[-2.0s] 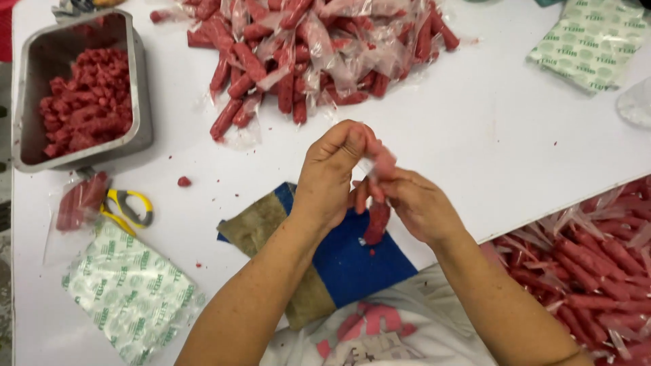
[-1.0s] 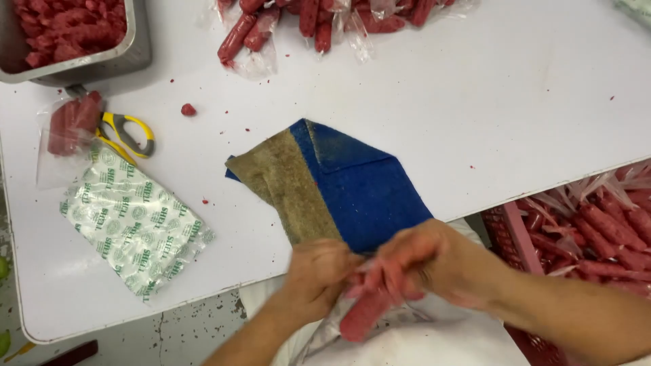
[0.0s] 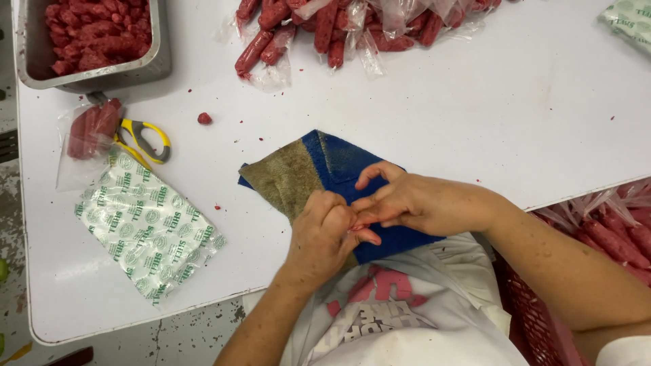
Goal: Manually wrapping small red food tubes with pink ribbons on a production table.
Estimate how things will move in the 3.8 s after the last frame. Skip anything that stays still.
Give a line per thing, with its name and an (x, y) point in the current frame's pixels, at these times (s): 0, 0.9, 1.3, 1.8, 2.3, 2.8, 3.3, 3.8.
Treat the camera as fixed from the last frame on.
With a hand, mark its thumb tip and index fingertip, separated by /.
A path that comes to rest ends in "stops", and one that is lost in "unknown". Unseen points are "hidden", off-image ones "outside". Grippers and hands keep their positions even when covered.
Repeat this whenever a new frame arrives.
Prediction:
red sausage in clear wrapper: (358, 222) (504, 198) hidden hidden hidden hidden hidden hidden
red sausage in clear wrapper: hidden hidden (350, 93) (373, 175) (367, 203) (383, 315) (361, 234) (365, 230)
left hand: (378, 235)/(352, 220) (378, 90)/(406, 79) (366, 31)/(371, 28) (392, 122)/(403, 114) (304, 262)/(332, 258) (352, 270)/(357, 267) (367, 233)/(348, 233) (383, 237)/(363, 230)
right hand: (372, 228)/(351, 234) (499, 202)/(488, 194) (436, 87)/(421, 58) (388, 148)/(382, 152) (359, 239)/(350, 242) (405, 292)/(400, 291) (367, 229)/(362, 241) (377, 237)/(360, 233)

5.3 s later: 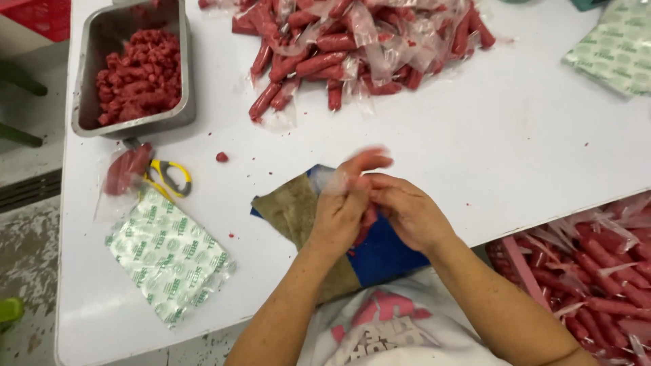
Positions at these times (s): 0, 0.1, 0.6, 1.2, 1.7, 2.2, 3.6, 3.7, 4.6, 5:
red sausage in clear wrapper: (364, 224) (372, 225) (371, 229) (314, 239) (260, 248) hidden (348, 196) (358, 216) (366, 212) (624, 172)
left hand: (363, 180)/(376, 156) (379, 211)/(368, 175) (391, 241)/(370, 243) (350, 260)/(353, 225) (320, 255)/(308, 212) unknown
right hand: (372, 185)/(362, 196) (393, 169)/(384, 180) (418, 232)/(385, 204) (341, 237)/(341, 232) (286, 232)/(278, 209) (179, 98)/(103, 67) (377, 213)/(374, 218) (373, 223)/(376, 236) (371, 213)/(364, 205) (572, 181)/(563, 166)

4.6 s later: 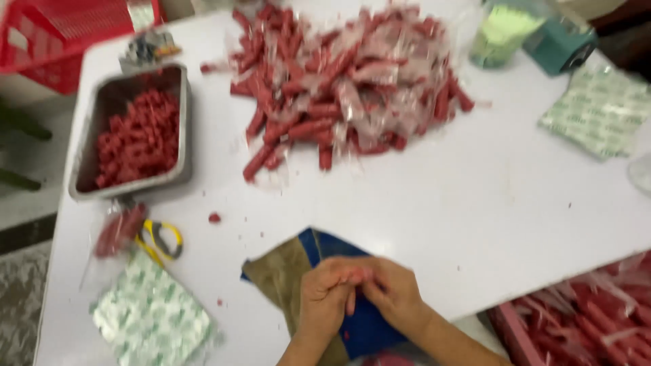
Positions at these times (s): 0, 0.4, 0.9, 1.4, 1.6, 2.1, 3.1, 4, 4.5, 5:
red sausage in clear wrapper: (352, 290) (602, 257) hidden hidden hidden hidden hidden hidden hidden hidden
red sausage in clear wrapper: hidden hidden (367, 232) (371, 267) (373, 278) (355, 275) (372, 289) hidden hidden hidden
red sausage in clear wrapper: (257, 163) (257, 163) (257, 163) (257, 163) (257, 163) (257, 163) (257, 163) (262, 156) (331, 263) (358, 289)
left hand: (351, 270)/(361, 271) (369, 58)/(350, 52) (373, 235)/(368, 196) (317, 345)/(355, 317) (367, 342)/(368, 352) (386, 311)/(389, 325) (384, 299)/(356, 265) (275, 182)/(274, 185) (317, 221)/(334, 250) (353, 345)/(358, 342)
right hand: (360, 280)/(354, 269) (560, 247)/(550, 230) (375, 220)/(364, 232) (377, 291)/(372, 297) (370, 327)/(365, 324) (375, 290)/(371, 286) (379, 274)/(383, 259) (553, 258)/(551, 235) (347, 259)/(332, 271) (366, 333)/(361, 333)

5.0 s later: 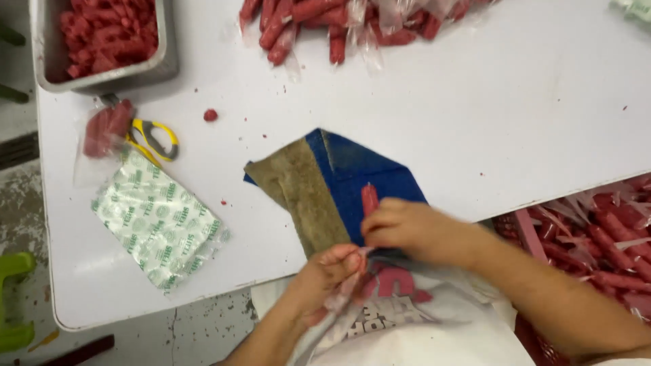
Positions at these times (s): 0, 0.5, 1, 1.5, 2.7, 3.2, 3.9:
red sausage in clear wrapper: (369, 203) (358, 211) (363, 215) (375, 203) (374, 217) (369, 189) (385, 189)
left hand: (361, 258)/(365, 256) (391, 233)/(390, 238) (377, 268)/(366, 220) (393, 218)/(382, 187) (359, 193)/(352, 180) (337, 185)/(339, 195) (371, 167)/(366, 173)
right hand: (375, 246)/(369, 247) (383, 204)/(387, 200) (375, 223)/(371, 235) (397, 214)/(368, 208) (353, 197)/(368, 173) (361, 186)/(349, 182) (365, 180)/(366, 182)

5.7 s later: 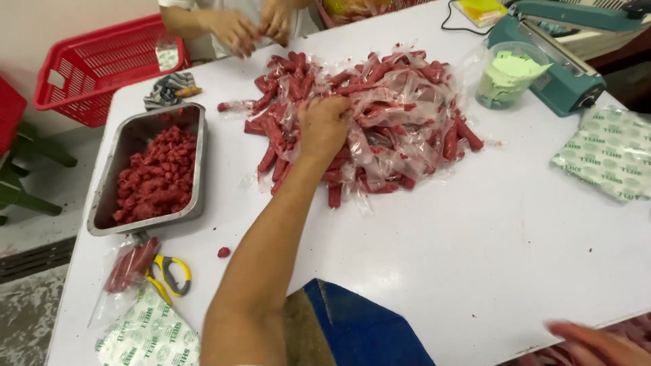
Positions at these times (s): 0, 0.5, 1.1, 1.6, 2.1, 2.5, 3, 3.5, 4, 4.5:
red sausage in clear wrapper: hidden (361, 315) (369, 345) (355, 354) outside outside (367, 345) (433, 322) hidden hidden
red sausage in clear wrapper: hidden hidden hidden hidden hidden hidden hidden hidden (384, 176) (386, 348)
left hand: (353, 112)/(354, 109) (377, 239)/(387, 242) (383, 312)/(389, 321) outside outside outside/(349, 352) outside/(351, 353) (383, 265)/(394, 272) (381, 164)/(392, 157) (339, 339)/(363, 346)
right hand: (567, 355)/(556, 328) (369, 256)/(361, 254) (386, 324)/(379, 339) outside (363, 361)/(362, 348) outside (364, 345)/(361, 337) (432, 329)/(418, 323) (408, 189)/(395, 171) (393, 343)/(388, 351)

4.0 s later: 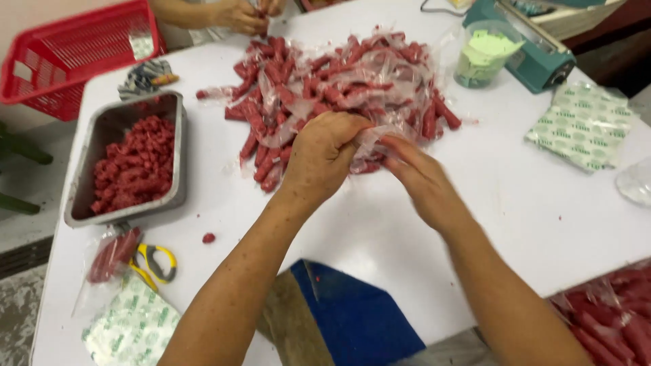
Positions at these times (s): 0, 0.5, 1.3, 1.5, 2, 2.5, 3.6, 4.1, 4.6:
red sausage in clear wrapper: (368, 147) (374, 307) (348, 339) (339, 309) (357, 298) (426, 312) hidden hidden hidden
red sausage in clear wrapper: hidden hidden hidden hidden hidden hidden (386, 285) (367, 321) (365, 360)
left hand: (365, 135)/(376, 127) (328, 298)/(352, 305) (379, 349)/outside (346, 323)/(348, 323) (378, 335)/(361, 321) (388, 238)/(397, 242) (319, 206)/(348, 184) (340, 341)/(360, 362) outside
right hand: (392, 159)/(379, 143) (380, 303)/(376, 313) (374, 329)/(377, 316) (372, 322)/(366, 329) (357, 309)/(354, 299) (419, 301)/(404, 286) (389, 253)/(384, 259) (381, 308)/(375, 326) outside

